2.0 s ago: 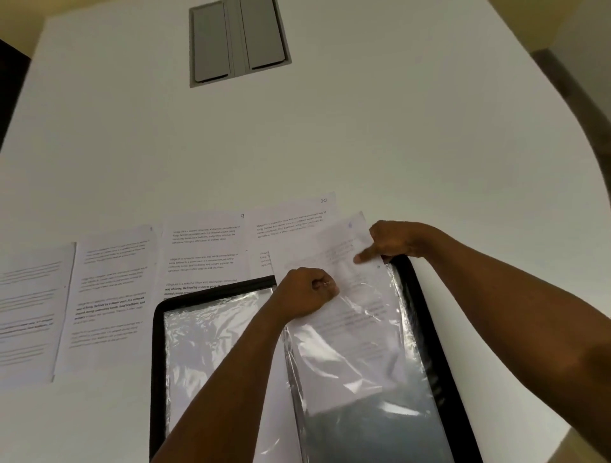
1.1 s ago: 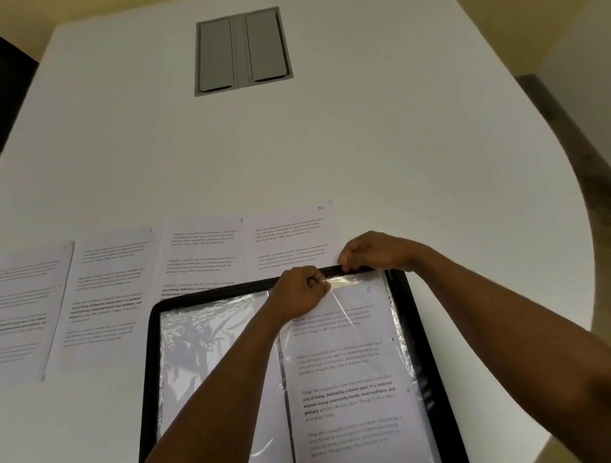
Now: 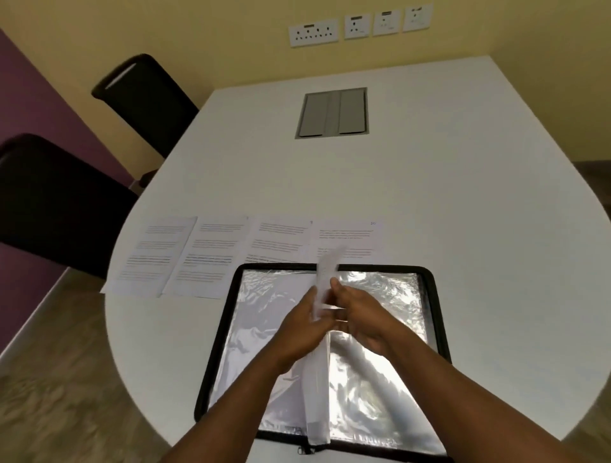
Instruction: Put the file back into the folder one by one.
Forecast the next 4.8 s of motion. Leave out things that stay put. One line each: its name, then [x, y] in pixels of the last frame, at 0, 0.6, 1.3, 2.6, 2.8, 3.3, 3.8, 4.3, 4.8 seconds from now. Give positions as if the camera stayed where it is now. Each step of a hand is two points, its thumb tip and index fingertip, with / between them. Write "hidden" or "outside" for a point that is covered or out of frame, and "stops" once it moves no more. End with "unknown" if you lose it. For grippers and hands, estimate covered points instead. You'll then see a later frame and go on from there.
printed paper sheet: [320, 348] [272, 338] [269, 305] stops
printed paper sheet: [153, 256] [153, 256] [153, 256] [146, 243] [184, 253] [297, 292] [408, 304] [459, 253] [463, 239]
clear plastic sleeve: [320, 353] [271, 345] [269, 305] stops
clear plastic sleeve: [377, 372] [377, 372] [377, 372] [377, 372] [377, 372] [377, 372] [377, 372] [377, 372] [381, 357]
left hand: [338, 306]/[324, 283] [238, 327]/[236, 317] [155, 272]/[147, 265] [90, 274]/[93, 270] [128, 287]/[133, 281] [254, 330]/[260, 313] [343, 323]/[346, 328] [361, 288]/[359, 268] [371, 283]/[365, 278]
right hand: [330, 282]/[318, 295] [290, 341]/[296, 312] [185, 282]/[194, 275] [164, 262]/[170, 261] [199, 271]/[202, 265] [329, 328]/[324, 314] [442, 307]/[444, 303] [490, 266]/[490, 264] [485, 252]/[486, 251]

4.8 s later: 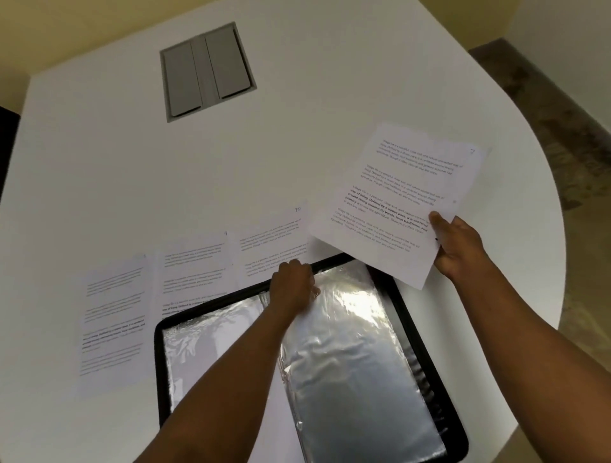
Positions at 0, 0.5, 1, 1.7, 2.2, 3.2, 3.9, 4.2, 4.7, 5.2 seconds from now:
printed paper sheet: [399, 200] [390, 199] [391, 187] [317, 166] [314, 204] [319, 220] [312, 254] [309, 272] [323, 298] [336, 339]
clear plastic sleeve: [355, 363] [350, 360] [351, 359] [352, 358] [350, 358] [345, 354] stops
left hand: [318, 288]/[310, 284] [310, 284]/[308, 285] [309, 282]/[309, 286] [325, 290]/[320, 287] [299, 293]/[301, 296] [285, 292]/[290, 291] [292, 287]/[295, 285] [298, 285]/[299, 284] stops
right hand: [427, 215]/[427, 212] [418, 212]/[419, 208] [415, 204]/[416, 202] [341, 201]/[346, 188] [346, 207]/[344, 193] [351, 221]/[340, 211] [344, 246]/[333, 239] [333, 255]/[328, 255] [326, 248]/[327, 248] [320, 265]/[318, 266]

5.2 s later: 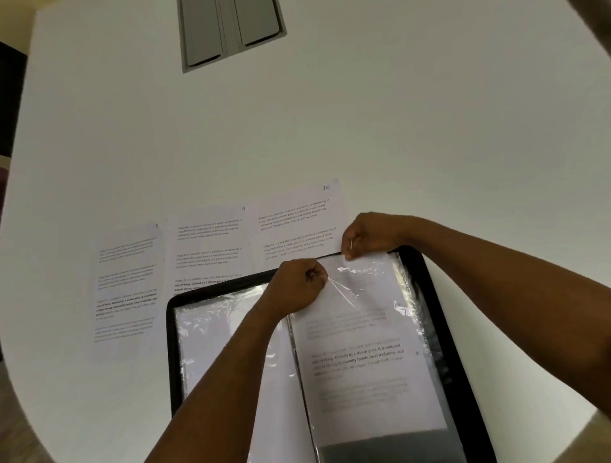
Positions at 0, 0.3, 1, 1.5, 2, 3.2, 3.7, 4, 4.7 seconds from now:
printed paper sheet: [361, 344] [369, 375] [374, 398] outside [223, 429] [219, 367] stops
printed paper sheet: [127, 290] [127, 290] [127, 290] [127, 290] [127, 290] [138, 292] [129, 287] [51, 270] [182, 336]
clear plastic sleeve: [368, 361] [369, 370] [374, 395] outside [223, 429] [219, 367] stops
left hand: [323, 274]/[325, 275] [320, 274]/[324, 276] [303, 313]/[289, 283] [264, 456]/[253, 383] [179, 424]/[155, 389] [113, 301]/[81, 304] [74, 296]/[77, 300] outside [119, 361]/[135, 339]
right hand: [348, 257]/[345, 257] [358, 270]/[360, 279] [390, 335]/[404, 348] [245, 375]/[245, 378] [262, 416]/[263, 362] [147, 243]/[149, 212] [145, 245]/[146, 219] [83, 221]/[98, 202] [189, 344]/[211, 320]

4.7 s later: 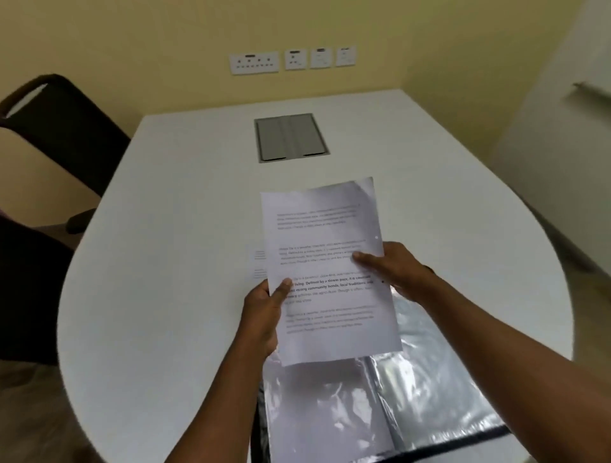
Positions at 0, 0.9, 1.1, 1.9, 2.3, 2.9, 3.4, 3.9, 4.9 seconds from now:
printed paper sheet: [327, 272] [477, 249] [475, 244] [440, 206] [383, 205] [372, 243] [362, 254] [376, 294] [411, 369]
clear plastic sleeve: [430, 377] [405, 372] stops
left hand: [290, 281]/[291, 275] [385, 291]/[378, 279] [387, 290]/[378, 281] [380, 280]/[379, 281] [386, 279]/[388, 283] [368, 286]/[372, 288] [369, 277]/[371, 279] [381, 281]/[381, 282] [380, 281]/[381, 284]
right hand: [354, 257]/[353, 256] [511, 237]/[511, 237] [508, 233]/[509, 233] [459, 204]/[461, 202] [406, 207]/[406, 208] [401, 227]/[393, 228] [393, 238]/[386, 236] [406, 269]/[400, 270] [403, 275]/[403, 279]

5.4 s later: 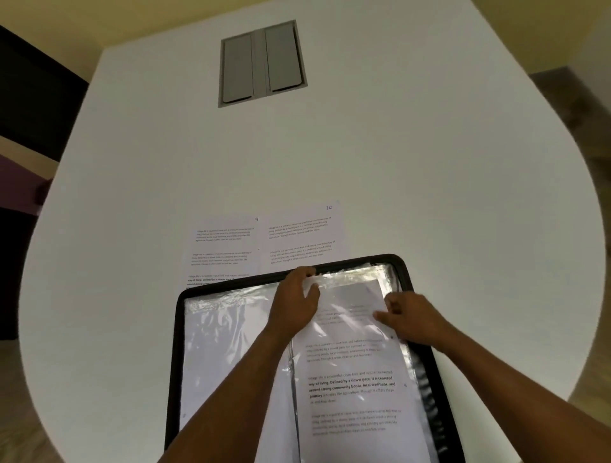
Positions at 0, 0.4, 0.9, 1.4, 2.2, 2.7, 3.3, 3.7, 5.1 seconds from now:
printed paper sheet: [355, 374] [318, 394] [226, 405] [240, 391] [237, 358] stops
printed paper sheet: [221, 255] [221, 255] [221, 255] [221, 255] [228, 254] [190, 236] [180, 210] [380, 240] [403, 165]
clear plastic sleeve: [357, 370] [318, 393] [226, 407] [240, 391] [238, 357] stops
clear plastic sleeve: hidden [371, 350] [371, 350] [371, 350] [371, 350] [371, 350] [371, 350] [371, 350] [353, 360]
left hand: [316, 284]/[315, 269] [335, 340]/[309, 296] [185, 366]/[193, 364] [194, 354]/[176, 340] [209, 262]/[181, 261] [146, 224]/[145, 225] [117, 214]/[117, 200] [274, 274]/[273, 265] [325, 283]/[327, 290]
right hand: [373, 312]/[396, 319] [321, 305]/[310, 305] [217, 368]/[228, 352] [244, 395]/[255, 362] [241, 229]/[250, 202] [224, 193]/[231, 182] [216, 199]/[225, 191] [421, 237]/[428, 227] [416, 181]/[424, 175]

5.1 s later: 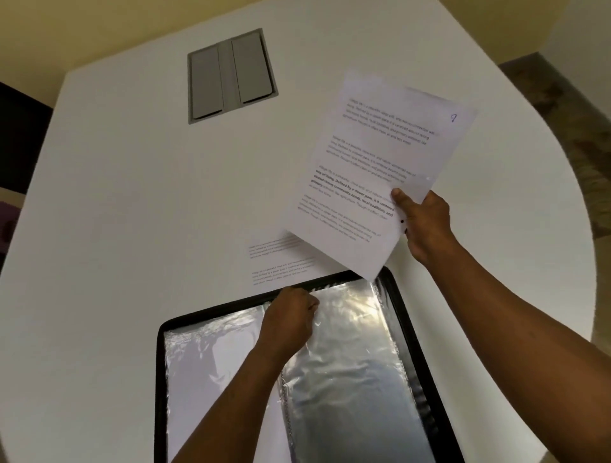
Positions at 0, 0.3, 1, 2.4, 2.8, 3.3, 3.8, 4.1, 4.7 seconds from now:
printed paper sheet: [377, 174] [325, 182] [316, 230] [314, 265] [313, 283] [324, 296] [333, 323] [335, 327] [335, 341]
left hand: [309, 303]/[312, 310] [319, 310]/[315, 313] [307, 301]/[311, 301] [298, 301]/[300, 303] [302, 302]/[307, 300] [326, 296]/[326, 300] [325, 293]/[325, 297] [326, 293]/[327, 296] [286, 304]/[291, 302]
right hand: [392, 191]/[400, 182] [343, 204]/[350, 196] [342, 226]/[344, 216] [331, 254]/[331, 247] [343, 272]/[338, 267] [343, 269]/[345, 267] [339, 266]/[339, 262] [332, 245]/[335, 241] [342, 256]/[340, 255]

